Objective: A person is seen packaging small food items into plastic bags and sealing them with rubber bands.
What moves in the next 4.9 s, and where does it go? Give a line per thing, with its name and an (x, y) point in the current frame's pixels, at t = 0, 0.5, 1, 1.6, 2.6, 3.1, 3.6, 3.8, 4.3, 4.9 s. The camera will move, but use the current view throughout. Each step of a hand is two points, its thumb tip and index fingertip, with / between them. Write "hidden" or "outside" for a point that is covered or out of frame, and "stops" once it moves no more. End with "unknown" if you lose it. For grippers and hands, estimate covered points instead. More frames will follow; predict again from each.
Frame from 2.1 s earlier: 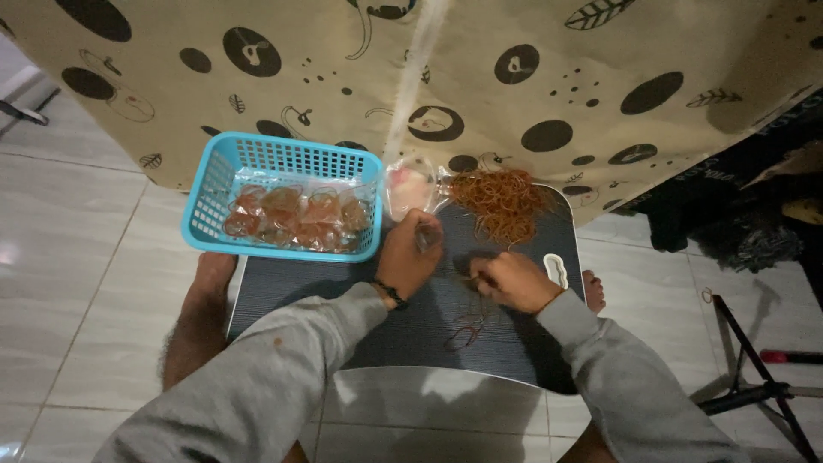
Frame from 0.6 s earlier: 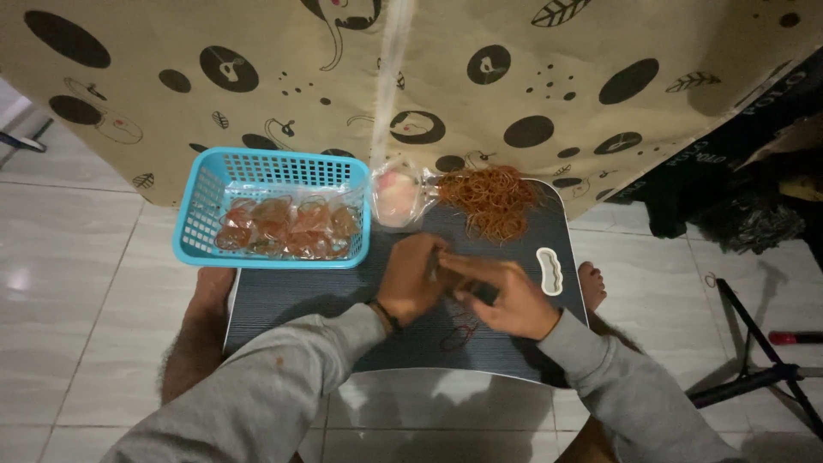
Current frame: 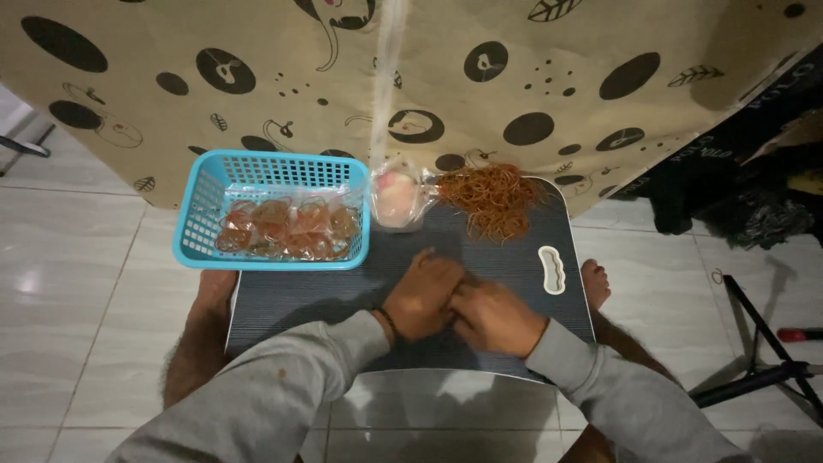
small clear plastic bag: (455, 291) (428, 261) (419, 253) (423, 257) (428, 258) (451, 290) (422, 254) (405, 238) (409, 243) (410, 247)
thin rubber band: hidden hidden hidden hidden hidden hidden hidden hidden (453, 317) (452, 297)
left hand: (458, 301)/(464, 277) (439, 269)/(443, 252) (433, 258)/(434, 245) (436, 258)/(436, 250) (441, 260)/(439, 250) (459, 292)/(457, 280) (436, 259)/(439, 248) (421, 235)/(421, 230) (428, 244)/(425, 233) (427, 249)/(425, 237)
right hand: (454, 322)/(449, 313) (479, 262)/(465, 243) (488, 286)/(484, 277) (463, 327)/(458, 319) (459, 297)/(441, 262) (451, 323)/(437, 299) (466, 276)/(461, 262) (468, 316)/(472, 306) (458, 317)/(456, 314) (459, 299)/(451, 296)

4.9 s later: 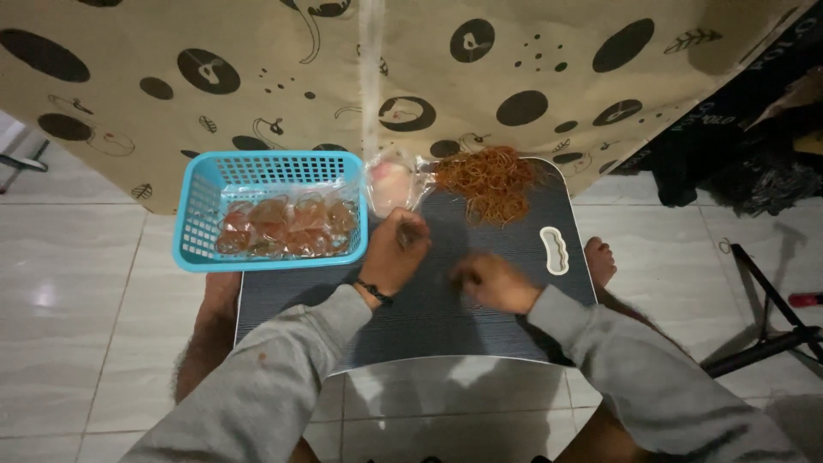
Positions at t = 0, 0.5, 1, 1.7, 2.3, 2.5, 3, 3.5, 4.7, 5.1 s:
small clear plastic bag: (409, 235) (428, 249) (443, 261) (440, 264) (441, 270) (432, 253) (420, 241) (423, 241) (436, 255) (439, 257)
thin rubber band: (455, 283) (469, 248) hidden hidden hidden hidden hidden hidden hidden hidden
thin rubber band: hidden hidden hidden hidden hidden hidden hidden (472, 279) (476, 247) (465, 255)
left hand: (426, 236)/(423, 224) (438, 251)/(441, 240) (452, 267)/(454, 249) (450, 276)/(455, 254) (448, 277)/(455, 261) (446, 256)/(446, 243) (436, 243)/(434, 235) (442, 247)/(437, 234) (446, 261)/(447, 248) (451, 268)/(448, 249)
right hand: (462, 284)/(454, 281) (488, 253)/(478, 246) (462, 281)/(451, 268) (469, 283)/(445, 271) (462, 289)/(438, 266) (482, 258)/(463, 233) (501, 278)/(499, 264) (477, 284)/(466, 278) (488, 242)/(482, 236) (475, 254)/(472, 247)

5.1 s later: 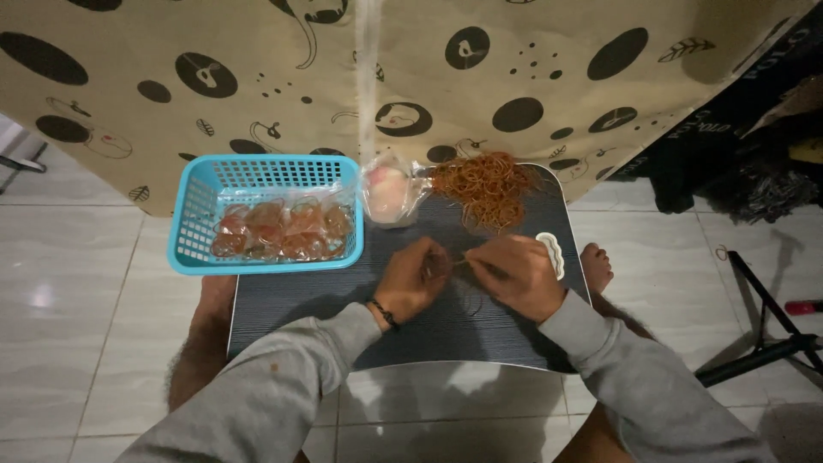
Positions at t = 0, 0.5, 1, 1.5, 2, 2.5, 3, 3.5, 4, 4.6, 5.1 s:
small clear plastic bag: (433, 264) (442, 272) (462, 274) (442, 268) (421, 253) (418, 249) (419, 250) (427, 259) (427, 260) (455, 282) (438, 271)
thin rubber band: hidden hidden hidden hidden hidden (466, 285) (466, 261) (448, 260) hidden hidden hidden
left hand: (445, 275)/(443, 256) (449, 284)/(449, 263) (461, 293)/(462, 279) (462, 267)/(458, 262) (435, 254)/(435, 248) (433, 249)/(433, 243) (435, 252)/(434, 241) (441, 261)/(441, 251) (438, 258)/(432, 251) (456, 292)/(455, 276) (454, 288)/(451, 267)
right hand: (470, 261)/(467, 254) (455, 273)/(453, 273) (455, 288)/(453, 244) (460, 268)/(457, 225) (480, 293)/(474, 284) (470, 291)/(469, 291) (480, 269)/(473, 264) (467, 270)/(452, 257) (463, 300)/(439, 252) (452, 316)/(446, 302) (445, 306)/(432, 287)

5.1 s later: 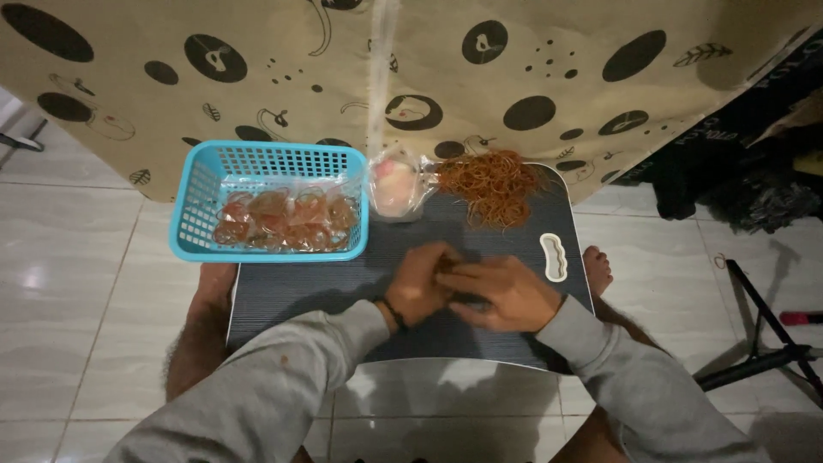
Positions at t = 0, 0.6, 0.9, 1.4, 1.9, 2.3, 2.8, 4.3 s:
small clear plastic bag: (445, 269) (426, 252) (425, 251) (429, 254) (429, 252) (430, 254) (432, 245) (443, 267)
thin rubber band: hidden hidden hidden (475, 277) (481, 234) (471, 231) (439, 243) hidden
left hand: (460, 287)/(458, 265) (439, 253)/(438, 245) (438, 251)/(439, 245) (442, 253)/(441, 245) (441, 252)/(441, 243) (441, 255)/(440, 246) (442, 247)/(436, 228) (451, 278)/(452, 258)
right hand: (452, 304)/(439, 285) (489, 263)/(493, 252) (483, 279)/(505, 278) (477, 278)/(480, 280) (499, 233)/(491, 213) (496, 242)/(481, 225) (457, 294)/(438, 253) (450, 297)/(439, 278)

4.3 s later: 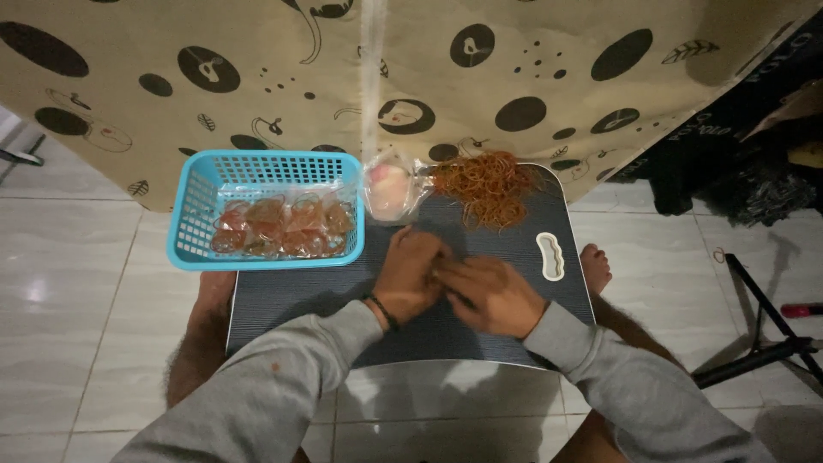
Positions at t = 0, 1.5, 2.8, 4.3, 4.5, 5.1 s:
small clear plastic bag: (438, 268) (416, 251) (426, 250) (417, 249) (412, 248) (410, 242)
thin rubber band: hidden (472, 297) (449, 254) hidden hidden hidden
left hand: (447, 279)/(448, 259) (428, 252)/(427, 241) (435, 249)/(433, 235) (432, 250)/(430, 241) (428, 249)/(426, 240) (425, 245)/(422, 233)
right hand: (446, 297)/(434, 278) (474, 296)/(477, 297) (469, 279)/(454, 261) (478, 258)/(468, 244) (481, 276)/(484, 267) (454, 283)/(467, 284)

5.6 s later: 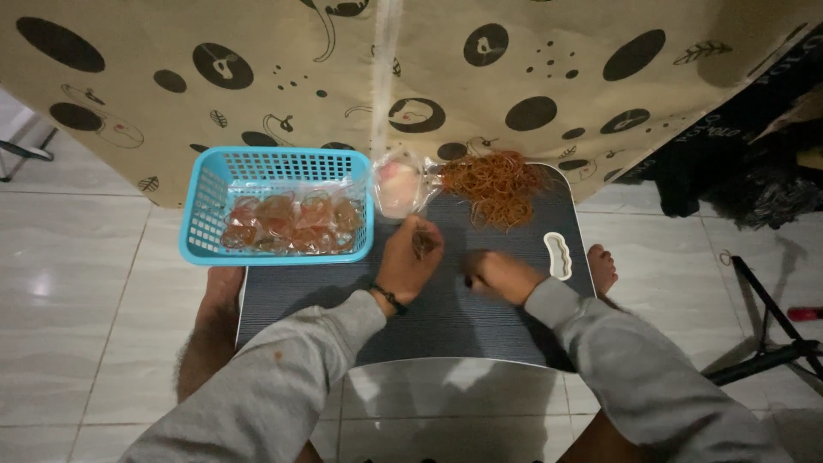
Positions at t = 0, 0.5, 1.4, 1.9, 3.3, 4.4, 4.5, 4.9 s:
small clear plastic bag: (423, 243) (430, 246) (455, 268) (464, 274) (464, 259) stops
thin rubber band: (468, 283) (479, 238) hidden hidden hidden hidden hidden hidden
left hand: (438, 245)/(435, 233) (443, 249)/(441, 237) (460, 277)/(466, 261) (467, 291)/(472, 270) (475, 260)/(483, 260) (452, 234)/(454, 240) stops
right hand: (467, 283)/(468, 284) (491, 254)/(482, 250) (461, 299)/(444, 277) (462, 311)/(452, 295) (474, 258)/(470, 223) (477, 237)/(476, 238) stops

